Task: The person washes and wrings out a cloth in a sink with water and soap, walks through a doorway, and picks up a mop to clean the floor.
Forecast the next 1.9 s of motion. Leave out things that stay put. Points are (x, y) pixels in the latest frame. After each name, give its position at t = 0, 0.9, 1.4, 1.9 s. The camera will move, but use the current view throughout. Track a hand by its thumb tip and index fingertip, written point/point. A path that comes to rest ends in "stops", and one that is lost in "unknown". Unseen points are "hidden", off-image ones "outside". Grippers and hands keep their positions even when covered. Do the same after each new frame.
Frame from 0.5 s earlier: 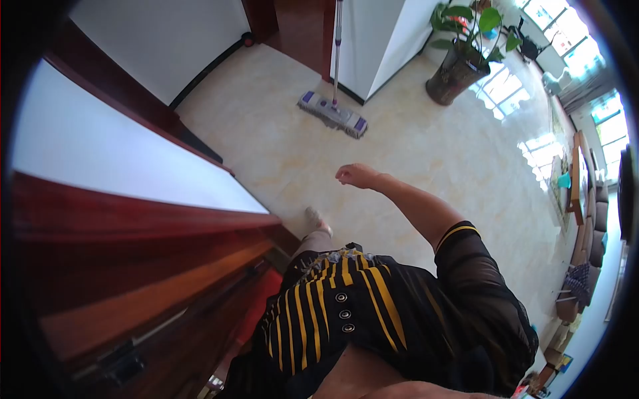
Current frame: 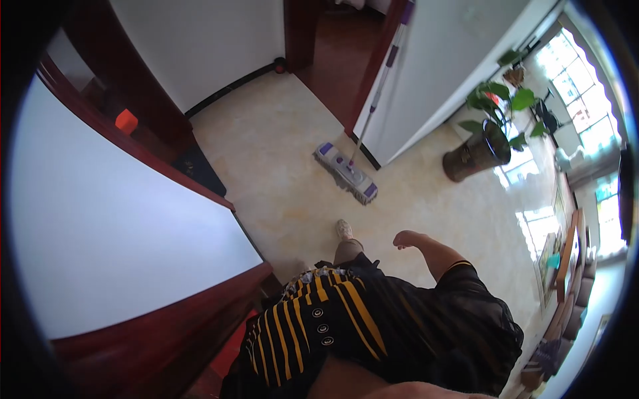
purple and gray flat mop: (347, 171) (347, 165) (345, 173) (306, 262)
patterned cloth: hidden (367, 319) (400, 323) (421, 339)
left hand: (272, 310)/(265, 305) (378, 314)/(374, 321) (398, 318)/(398, 321) (420, 338)/(415, 344)
right hand: (396, 245)/(398, 248) (400, 77)/(397, 75) (402, 158)/(402, 156) (387, 250)/(386, 251)

